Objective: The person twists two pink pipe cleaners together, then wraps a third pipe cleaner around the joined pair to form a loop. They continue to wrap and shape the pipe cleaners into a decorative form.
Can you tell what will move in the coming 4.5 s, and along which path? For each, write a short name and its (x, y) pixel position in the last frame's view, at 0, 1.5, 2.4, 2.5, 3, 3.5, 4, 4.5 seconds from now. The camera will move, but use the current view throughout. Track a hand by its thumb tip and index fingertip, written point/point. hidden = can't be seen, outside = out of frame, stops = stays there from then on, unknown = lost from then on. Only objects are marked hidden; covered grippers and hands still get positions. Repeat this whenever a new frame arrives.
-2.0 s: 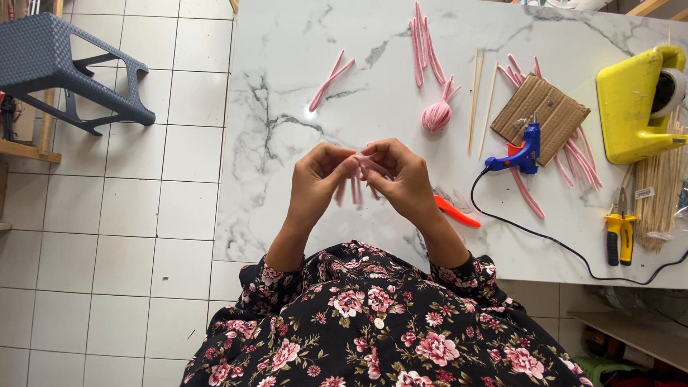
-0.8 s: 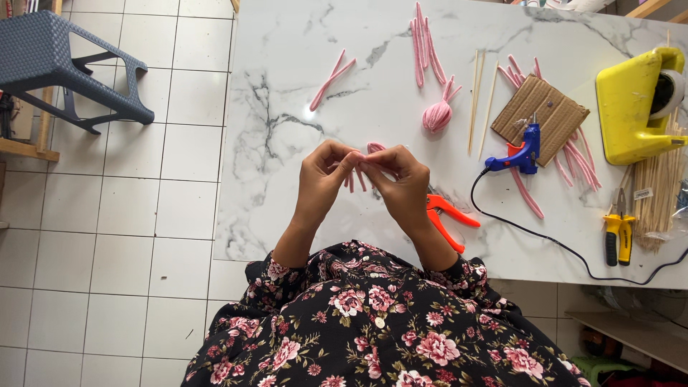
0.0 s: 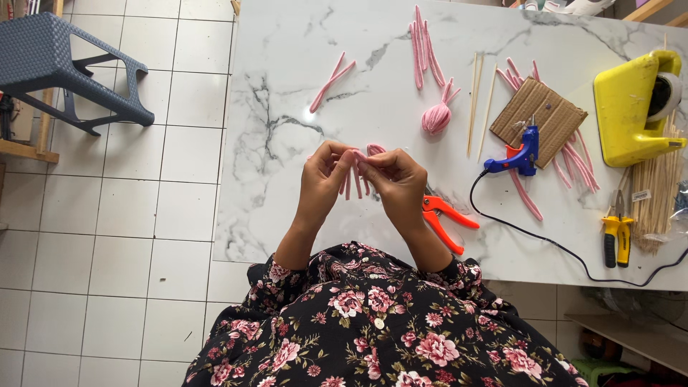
pink pipe cleaner petal bundle: (355, 173) (362, 173) (367, 164) (366, 165) (363, 165) (366, 160) (358, 153) (356, 152)
left hand: (350, 151)/(354, 154) (363, 159)/(359, 158) (367, 158)/(357, 148) (364, 156)/(357, 157) (366, 159)/(353, 167) (362, 158)/(350, 165) (357, 157)/(347, 164) (369, 167)/(363, 161)
right hand: (360, 165)/(369, 162) (365, 162)/(367, 154) (376, 152)/(380, 145) (374, 155)/(378, 148) (371, 156)/(374, 151) (375, 162)/(381, 156) (369, 163)/(373, 150) (371, 164)/(375, 159)

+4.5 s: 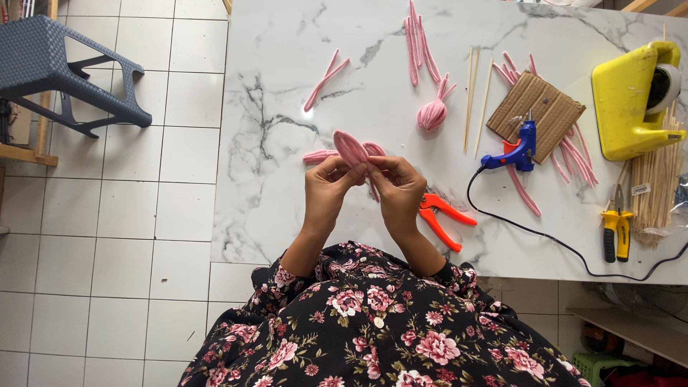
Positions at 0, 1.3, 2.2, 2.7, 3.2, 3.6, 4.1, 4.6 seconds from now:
pink pipe cleaner petal bundle: (353, 152) (351, 151) (346, 151) (343, 147) (340, 147) stops
left hand: (365, 166)/(360, 160) (361, 163)/(355, 162) (359, 160)/(354, 161) (358, 158)/(353, 159) stops
right hand: (368, 163)/(371, 158) (366, 163)/(370, 156) (360, 165)/(364, 158) (363, 161)/(363, 154) (355, 170)/(360, 157) (358, 166)/(360, 167) stops

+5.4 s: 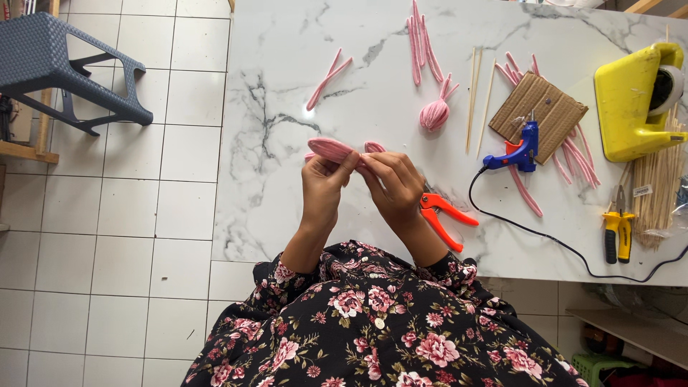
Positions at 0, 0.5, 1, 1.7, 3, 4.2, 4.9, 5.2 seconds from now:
pink pipe cleaner petal bundle: (334, 152) (337, 152) (337, 153) (342, 154) (342, 173) stops
left hand: (357, 155)/(350, 158) (361, 156)/(351, 160) (366, 159)/(357, 157) (365, 153)/(359, 159) (356, 176)/(352, 190) (355, 168)/(359, 181) (352, 162)/(356, 174) (354, 165)/(354, 177)
right hand: (358, 162)/(363, 158) (363, 158)/(363, 161) (365, 158)/(366, 160) (370, 156)/(370, 157) (363, 173)/(363, 172) (368, 153)/(366, 152) (365, 160)/(365, 161) (365, 159)/(367, 161)

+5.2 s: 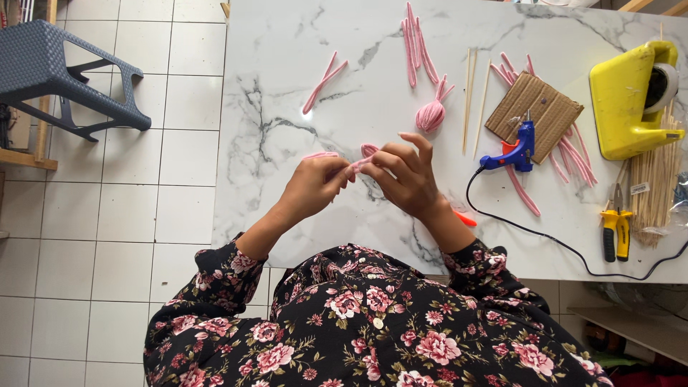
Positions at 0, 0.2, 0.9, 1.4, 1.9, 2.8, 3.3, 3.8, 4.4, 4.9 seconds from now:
pink pipe cleaner petal bundle: (340, 173) (345, 182) (337, 169) (343, 179) (350, 187) (338, 176) (336, 177) (342, 183) stops
left hand: (353, 168)/(352, 180) (358, 182)/(355, 191) (350, 162)/(355, 171) (357, 176)/(357, 182) (362, 185)/(359, 190) (344, 171)/(341, 178) (347, 176)/(353, 185) (354, 180)/(348, 185) (350, 186)/(352, 199) (348, 186)/(345, 192)
right hand: (363, 162)/(365, 164) (361, 161)/(367, 166) (357, 175)/(357, 175) (359, 167)/(358, 169) (370, 183)/(373, 188) (354, 173)/(354, 175) (357, 176)/(354, 170) (364, 184)/(364, 192) (358, 190)/(359, 188) (359, 179)/(360, 177)

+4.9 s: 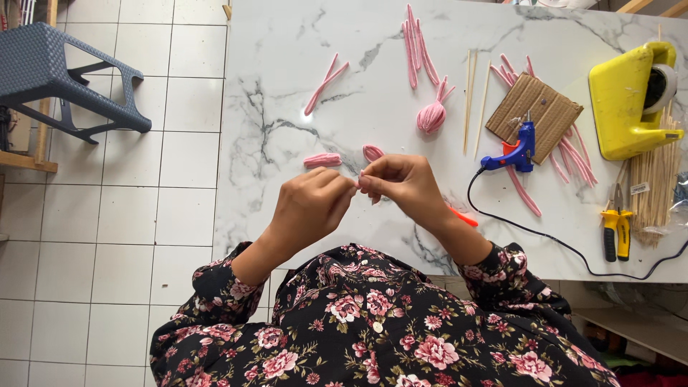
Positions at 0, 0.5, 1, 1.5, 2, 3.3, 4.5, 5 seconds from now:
pink pipe cleaner petal bundle: (340, 188) (335, 189) (329, 187) (338, 190) (334, 193) (339, 194) (363, 178) (361, 179)
left hand: (350, 188)/(347, 194) (352, 188)/(355, 193) (345, 184)/(348, 196) (348, 185)/(342, 194) (352, 191)/(355, 198) (351, 184)/(337, 191) (362, 171)/(363, 171) (363, 168)/(361, 154)
right hand: (360, 181)/(361, 179) (362, 179)/(359, 179) (357, 198)/(354, 174) (360, 188)/(362, 185) (369, 182)/(362, 183) (359, 196)/(361, 206) (359, 180)/(362, 178) (362, 176)/(367, 174)

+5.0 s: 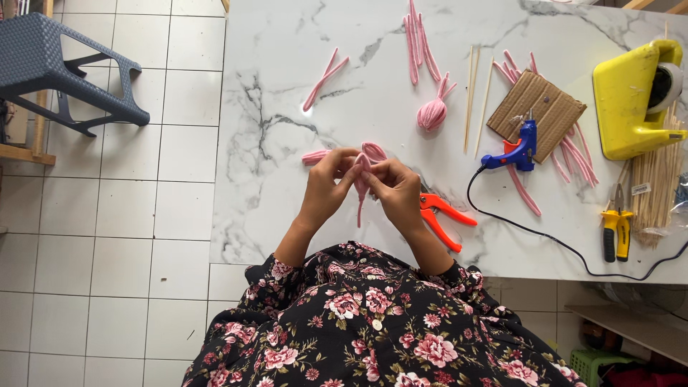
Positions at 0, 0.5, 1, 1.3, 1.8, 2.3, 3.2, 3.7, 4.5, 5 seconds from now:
pink pipe cleaner petal bundle: (361, 176) (362, 181) (363, 178) (364, 178) (363, 173) (357, 172) (361, 171) (361, 171) (358, 151) (360, 150)
right hand: (362, 173)/(367, 170) (364, 168)/(367, 164) (370, 163)/(368, 157) (369, 164)/(370, 158) (370, 162)/(370, 156) (363, 162)/(363, 151) (370, 154)/(367, 152) (367, 152)/(365, 150) (367, 154)/(370, 152) (362, 157)/(367, 153)

